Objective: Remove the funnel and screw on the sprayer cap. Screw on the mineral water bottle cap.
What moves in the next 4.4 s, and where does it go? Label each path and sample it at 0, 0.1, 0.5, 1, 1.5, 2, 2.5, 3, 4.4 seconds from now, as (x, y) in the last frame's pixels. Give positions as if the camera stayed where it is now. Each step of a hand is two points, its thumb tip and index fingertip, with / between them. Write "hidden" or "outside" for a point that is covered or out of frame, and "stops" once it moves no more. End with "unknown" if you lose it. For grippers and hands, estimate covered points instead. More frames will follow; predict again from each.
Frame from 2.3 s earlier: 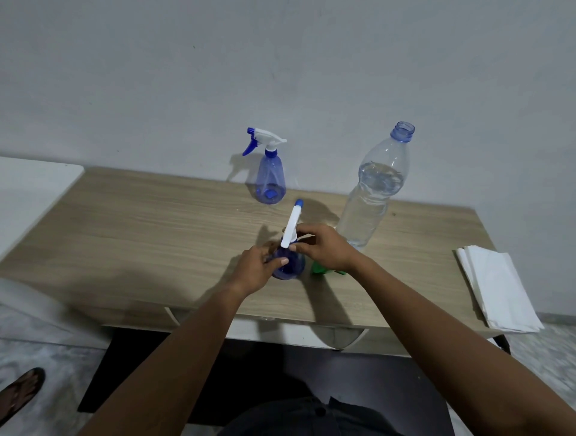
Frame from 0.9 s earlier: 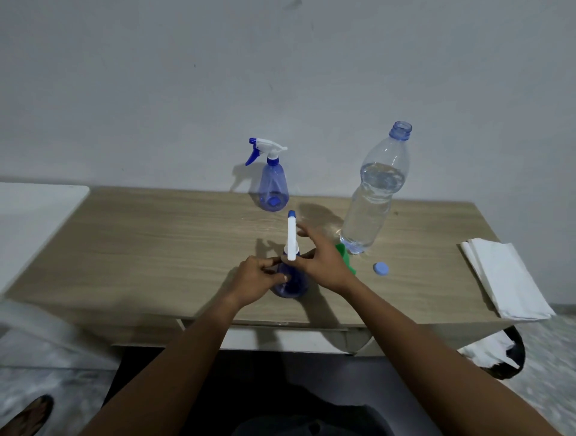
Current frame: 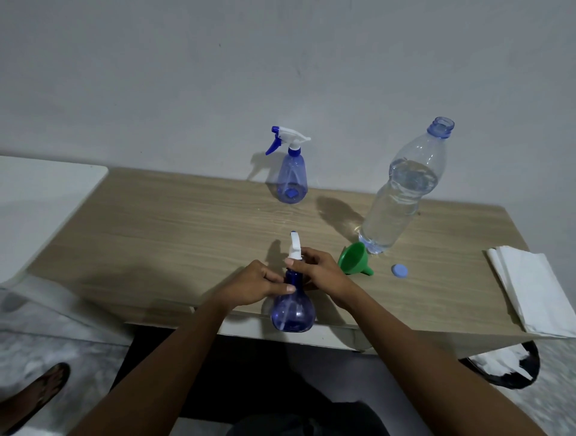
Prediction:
round blue spray bottle: (293, 298) (292, 297) (286, 296) (288, 297) (288, 294) (297, 237) (316, 196) (328, 170) (378, 157)
left hand: (295, 289)/(292, 290) (293, 287)/(290, 288) (288, 286)/(287, 287) (291, 285)/(289, 286) (290, 283)/(289, 284) (295, 261)/(297, 240) (318, 234)/(317, 207) (320, 201)/(318, 186) (422, 209)/(401, 186)
right hand: (286, 260)/(285, 257) (283, 258)/(282, 256) (279, 259)/(280, 260) (281, 256)/(281, 255) (281, 255)/(282, 255) (302, 228)/(300, 214) (316, 210)/(324, 201) (330, 192)/(334, 179) (401, 276)/(400, 268)

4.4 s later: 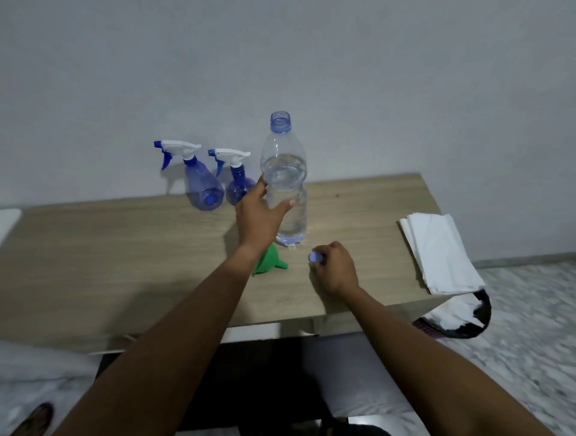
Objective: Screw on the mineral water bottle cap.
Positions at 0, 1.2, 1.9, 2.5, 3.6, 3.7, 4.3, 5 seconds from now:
light blue bottle cap: (315, 257) (279, 120) stops
left hand: (297, 201)/(279, 180) (286, 169)/(266, 133) stops
right hand: (314, 263)/(314, 255) (283, 125)/(271, 114) (275, 132)/(278, 116) (276, 129)/(281, 120) (285, 129)/(275, 121) (280, 133)/(278, 124) (274, 131)/(277, 123) (271, 131)/(274, 122)

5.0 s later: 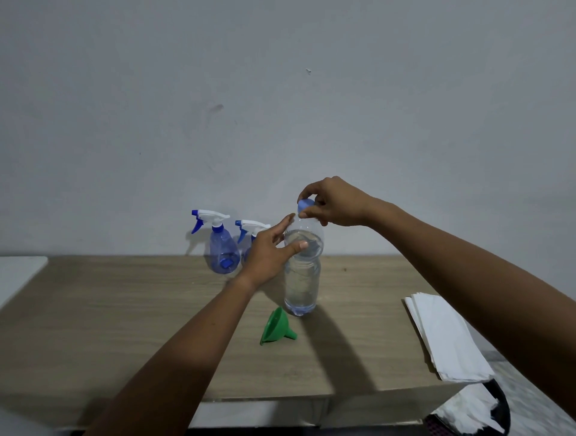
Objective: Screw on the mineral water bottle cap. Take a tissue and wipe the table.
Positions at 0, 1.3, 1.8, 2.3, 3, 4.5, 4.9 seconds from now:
clear mineral water bottle: (303, 259) (317, 258) (321, 256) (323, 223) (319, 211) (336, 218) (336, 218)
light blue bottle cap: (306, 207) (324, 212) (326, 211) (330, 185) (325, 172) stops
green funnel: (278, 327) (281, 323) (274, 304) (289, 268) (289, 259) (312, 263) (312, 263)
left hand: (306, 244)/(291, 215) (274, 341)/(280, 308) (289, 315)/(269, 305) (299, 275)/(281, 269) (295, 265)/(283, 260) (444, 342)/(429, 318) (442, 348)/(425, 323)
right hand: (299, 213)/(301, 205) (304, 292)/(322, 258) (306, 291)/(324, 258) (311, 254)/(329, 231) (307, 242)/(325, 218) (462, 332)/(472, 329) (461, 339)/(456, 332)

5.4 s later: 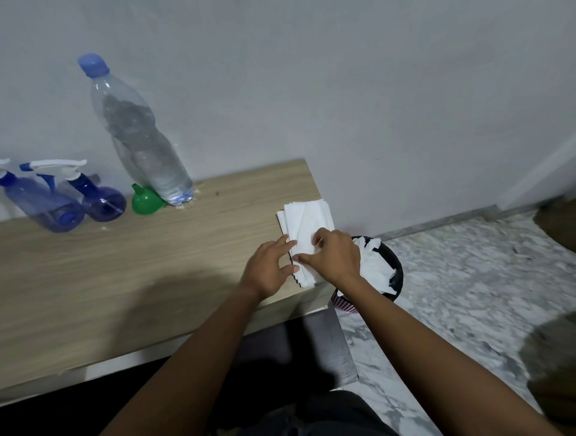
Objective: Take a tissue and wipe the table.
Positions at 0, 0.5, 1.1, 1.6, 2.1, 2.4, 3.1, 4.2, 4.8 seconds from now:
white tissue: (309, 232) (310, 232) (310, 231) (322, 236) (329, 224) (328, 224) (333, 226) (276, 194) (76, 265)
left hand: (296, 266)/(294, 239) (297, 266)/(291, 236) (298, 267)/(292, 239) (302, 260)/(290, 234) (316, 262)/(301, 229) (315, 263)/(299, 230) (312, 264)/(297, 230) (255, 262)/(244, 232) (28, 316)/(9, 291)
right hand: (291, 257)/(313, 247) (312, 245)/(313, 252) (303, 243)/(310, 246) (322, 231)/(325, 235) (352, 210)/(341, 196) (356, 211)/(340, 197) (347, 210)/(338, 215) (261, 172)/(251, 159) (45, 249)/(47, 238)

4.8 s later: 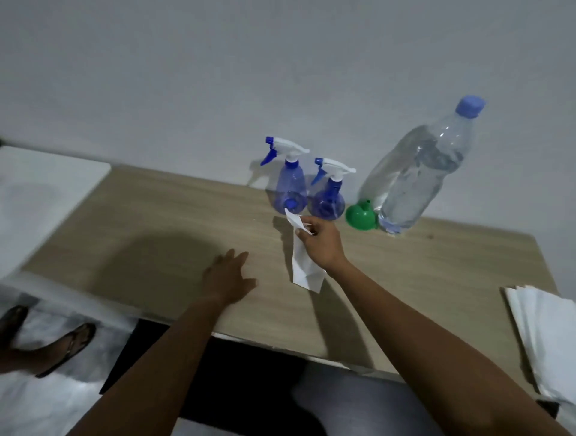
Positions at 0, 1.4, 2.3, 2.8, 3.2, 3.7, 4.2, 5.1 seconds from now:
white tissue: (304, 253) (265, 235) (349, 248) (350, 244) (342, 281) (348, 306) (383, 267) (388, 243)
left hand: (259, 281)/(245, 250) (257, 281)/(241, 244) (313, 318)/(306, 268) (312, 317)/(305, 268) (312, 318)/(305, 269) (311, 320)/(303, 269) (360, 327)/(348, 272) (361, 327)/(348, 272)
right hand: (297, 233)/(296, 222) (259, 246)/(258, 227) (355, 260)/(353, 241) (352, 258)/(356, 238) (347, 302)/(347, 277) (354, 332)/(352, 303) (392, 274)/(388, 273) (387, 267)/(390, 246)

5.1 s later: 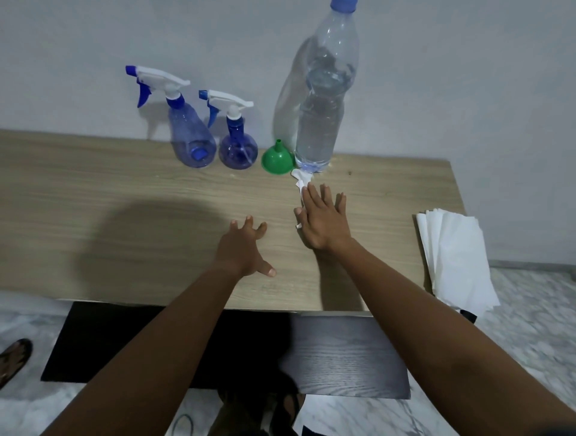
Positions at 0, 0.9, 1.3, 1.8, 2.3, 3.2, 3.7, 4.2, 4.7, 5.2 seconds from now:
white tissue: (302, 184) (193, 196) (149, 196) (165, 226) (167, 229) (255, 232) (349, 222) (551, 234) (517, 272) (505, 275)
left hand: (275, 273)/(262, 220) (165, 283)/(149, 232) (164, 280)/(147, 230) (144, 296)/(131, 235) (151, 286)/(137, 230) (205, 296)/(205, 240) (270, 282)/(270, 243) (477, 269)/(435, 228) (478, 263)/(433, 224) (480, 261)/(432, 223)
right hand: (301, 210)/(306, 187) (199, 228)/(201, 204) (159, 225)/(159, 202) (176, 242)/(173, 217) (175, 247)/(177, 223) (253, 254)/(264, 226) (362, 232)/(350, 232) (552, 257)/(546, 251) (536, 282)/(525, 274) (504, 281)/(503, 273)

